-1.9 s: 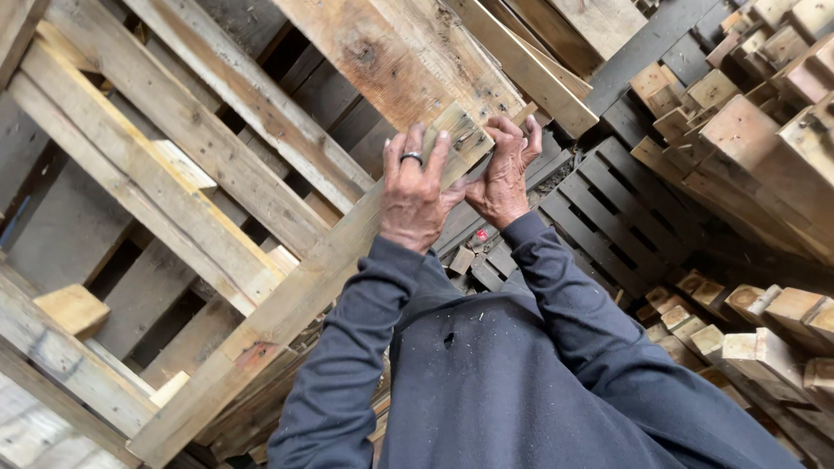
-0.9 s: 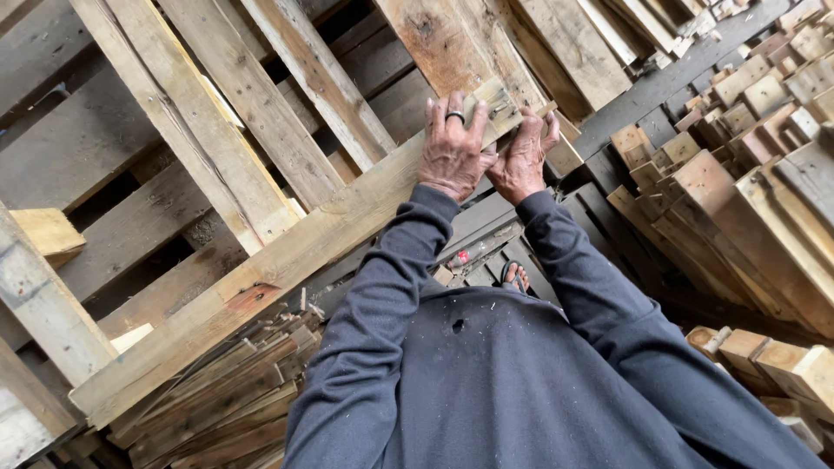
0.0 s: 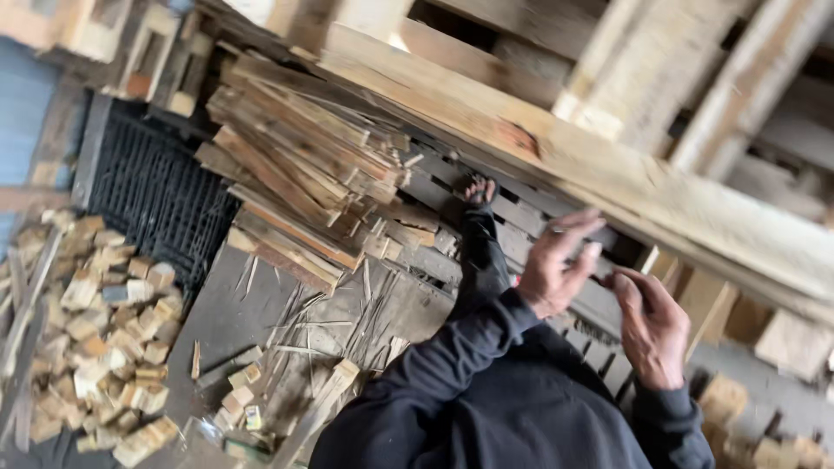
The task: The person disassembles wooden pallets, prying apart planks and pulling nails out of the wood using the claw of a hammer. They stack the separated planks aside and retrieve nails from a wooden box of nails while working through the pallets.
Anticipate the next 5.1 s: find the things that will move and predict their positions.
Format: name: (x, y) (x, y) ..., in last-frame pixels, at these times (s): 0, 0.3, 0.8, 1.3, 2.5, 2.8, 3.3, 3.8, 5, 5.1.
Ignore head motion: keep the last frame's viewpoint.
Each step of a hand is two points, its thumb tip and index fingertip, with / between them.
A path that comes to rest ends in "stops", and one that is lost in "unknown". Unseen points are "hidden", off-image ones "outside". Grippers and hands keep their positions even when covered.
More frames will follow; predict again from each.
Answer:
long pale plank with reddish knot: (599, 167) (599, 167) (571, 173) (574, 189) (345, 32) stops
left hand: (592, 243)/(597, 217) (373, 122)/(370, 120) (351, 90)/(349, 95) (310, 92)/(310, 103) (233, 39)/(246, 42) (186, 13)/(198, 18) outside outside outside outside
right hand: (624, 288)/(620, 280) (603, 169)/(607, 163) (590, 167)/(596, 141) (589, 173)/(596, 148) (264, 11)/outside (270, 20)/(269, 0) outside outside outside outside

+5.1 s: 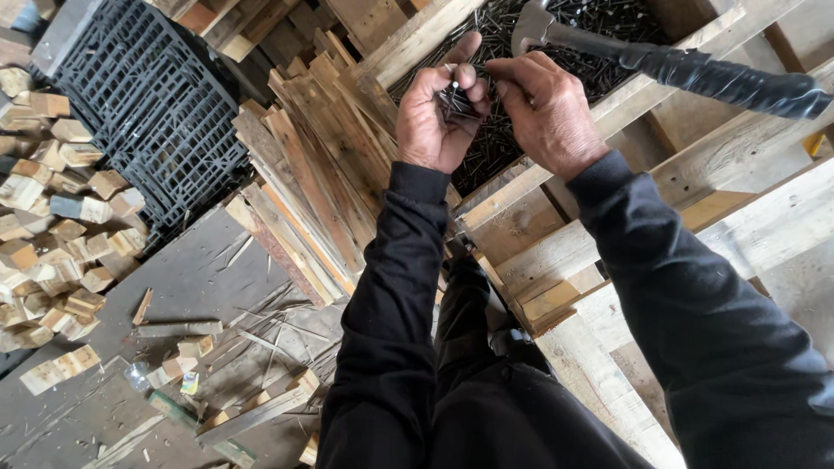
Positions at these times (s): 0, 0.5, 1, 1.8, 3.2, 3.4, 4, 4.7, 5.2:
claw hammer with black taped handle: (658, 63) (658, 63) (658, 63) (658, 63) (658, 63) (658, 63) (658, 63) (625, 91) outside
handful of nails: (455, 103) (422, 108) (438, 99) (479, 101) (777, 373) (789, 390) (651, 311) (604, 351) outside
left hand: (444, 67)/(472, 39) (377, 39)/(411, 58) (394, 49)/(431, 63) (431, 66)/(465, 73) (765, 294)/(793, 334) (781, 319)/(806, 353) (657, 324)/(647, 320) (623, 364)/(620, 366) outside
right hand: (504, 84)/(495, 66) (460, 121)/(469, 109) (489, 94)/(492, 99) (517, 85)/(513, 82) (814, 420)/(811, 417) (816, 427)/(823, 415) (678, 339)/(672, 325) (635, 148)/(660, 133) outside

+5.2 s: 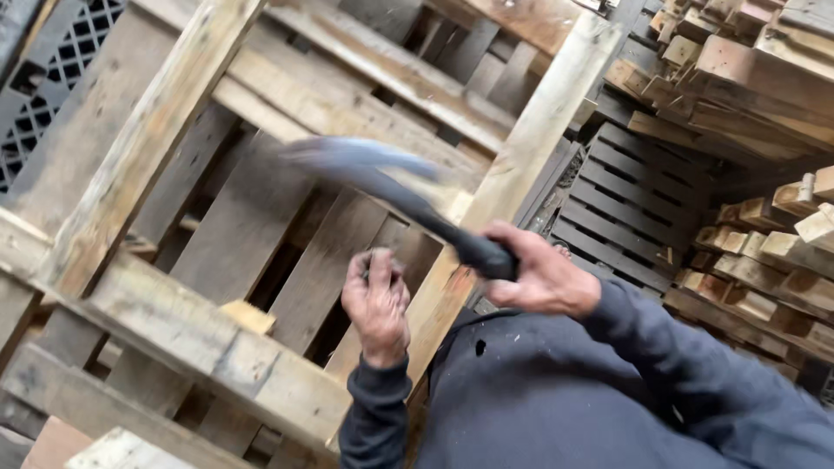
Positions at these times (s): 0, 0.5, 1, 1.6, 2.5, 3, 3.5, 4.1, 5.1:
claw hammer with black taped handle: (420, 211) (659, 197) (595, 172) (576, 186) (576, 191) (606, 175) (612, 165) (625, 148) (665, 125)
handful of nails: (378, 270) (544, 54) (515, 87) (535, 68) (539, 66) (543, 63) (541, 59) (557, 64) (560, 77)
left hand: (378, 258)/(382, 261) (563, 44)/(551, 55) (531, 75)/(522, 84) (564, 62)/(558, 57) (561, 61)/(549, 59) (565, 58)/(553, 59) (555, 56)/(553, 47) (575, 58)/(568, 55) (584, 65)/(585, 52)
right hand: (487, 290)/(467, 255) (652, 255)/(657, 248) (618, 203)/(619, 193) (604, 212)/(608, 204) (581, 222)/(585, 226) (603, 190)/(584, 208) (604, 197)/(604, 211) (618, 181)/(622, 191) (665, 160)/(663, 173)

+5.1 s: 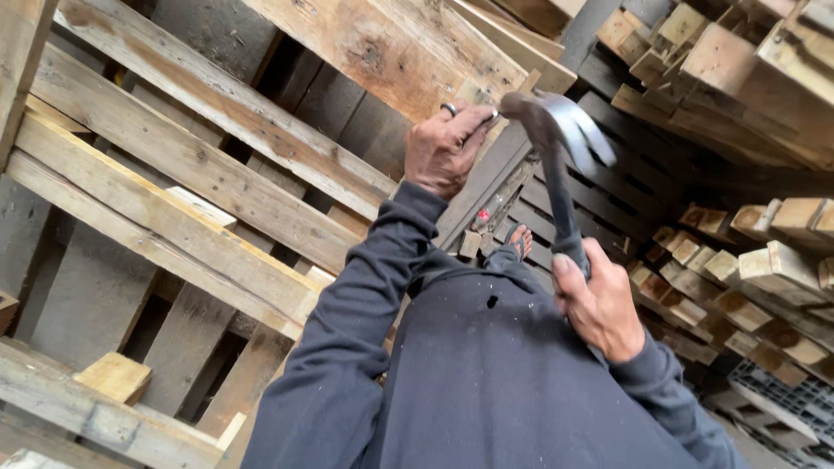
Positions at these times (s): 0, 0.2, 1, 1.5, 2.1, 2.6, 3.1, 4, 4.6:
claw hammer with black taped handle: (564, 221) (556, 225) (664, 228) (798, 232) (538, 202) (522, 248) (511, 217) (506, 259) (431, 320)
handful of nails: (459, 134) (458, 135) (397, 96) (381, 89) (388, 96) (369, 103) (374, 105) (419, 347) (337, 459)
left hand: (489, 122)/(492, 105) (488, 125)/(492, 107) (398, 74)/(397, 60) (382, 71)/(381, 73) (395, 70)/(402, 68) (378, 79)/(377, 84) (389, 81)/(387, 91) (406, 333)/(412, 320) outside/(313, 461)
right hand: (557, 260)/(560, 265) (546, 263)/(554, 269) (816, 340)/(778, 303) (754, 261)/(702, 221) (532, 242)/(543, 243) (545, 273)/(549, 245) (543, 234)/(544, 204) (537, 286)/(541, 273) (464, 334)/(458, 317)

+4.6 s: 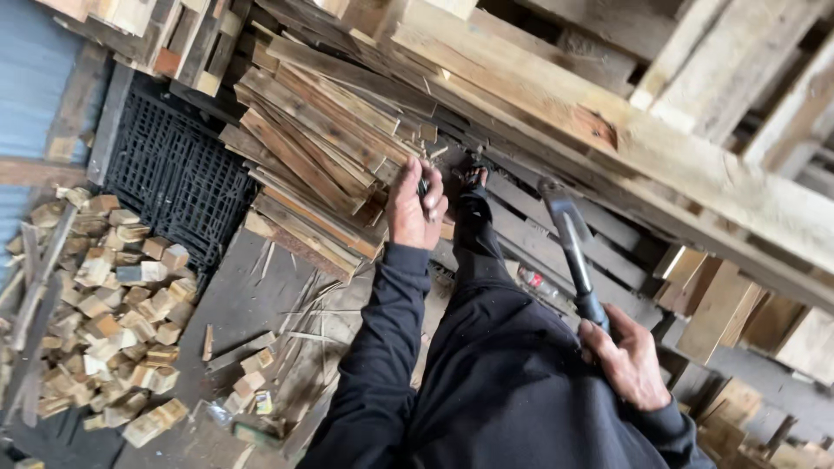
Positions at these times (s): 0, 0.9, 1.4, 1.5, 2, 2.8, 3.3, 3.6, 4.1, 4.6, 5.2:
claw hammer with black taped handle: (582, 284) (563, 57) outside outside outside outside outside outside outside (526, 78) (515, 68)
handful of nails: (424, 191) (427, 93) (448, 95) (446, 92) (450, 95) (449, 93) (456, 97) (448, 92) (448, 96) (429, 96) (423, 115)
left hand: (408, 163)/(421, 165) (434, 67)/(433, 69) (459, 79)/(426, 63) (461, 77)/(424, 61) (461, 77)/(434, 66) (458, 69)/(428, 64) (462, 73)/(435, 66) (455, 67)/(429, 60) (451, 64)/(430, 60) (428, 70)/(438, 69) (407, 88)/(416, 86)
right hand: (584, 322)/(583, 312) (588, 75)/(604, 94) outside outside outside/(602, 1) outside/(622, 1) outside outside (565, 5)/(582, 20) (540, 96)/(548, 87) (520, 89)/(531, 87)

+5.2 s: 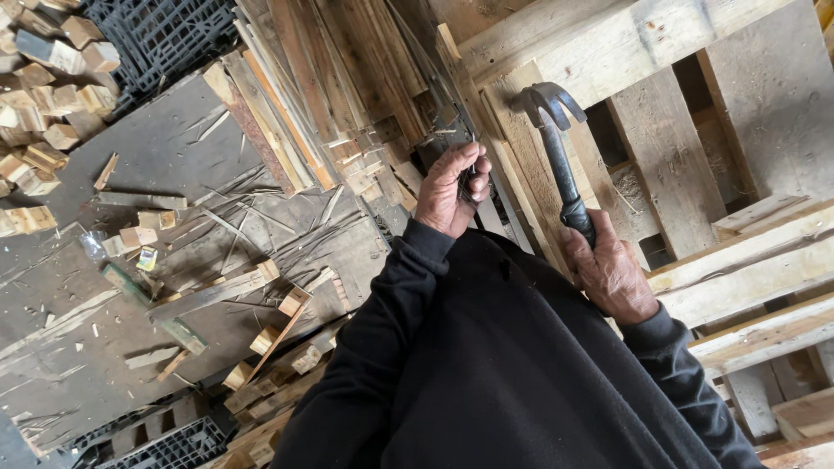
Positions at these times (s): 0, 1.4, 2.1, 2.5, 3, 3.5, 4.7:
claw hammer with black taped handle: (571, 202) (576, 207) (606, 201) (614, 199) (604, 202) (592, 207) outside
handful of nails: (467, 182) (470, 111) (476, 105) (474, 106) (470, 106) (504, 164) (504, 154)
left hand: (468, 149)/(477, 150) (502, 86)/(503, 76) (514, 103)/(515, 87) (513, 102)/(515, 88) (515, 105)/(507, 88) (529, 140)/(511, 113) (524, 137)/(500, 111)
right hand: (563, 232)/(572, 223) (569, 235)/(576, 230) (595, 243)/(593, 223) (599, 235)/(603, 217) (600, 240)/(601, 233) (582, 241)/(593, 242) outside/(796, 200)

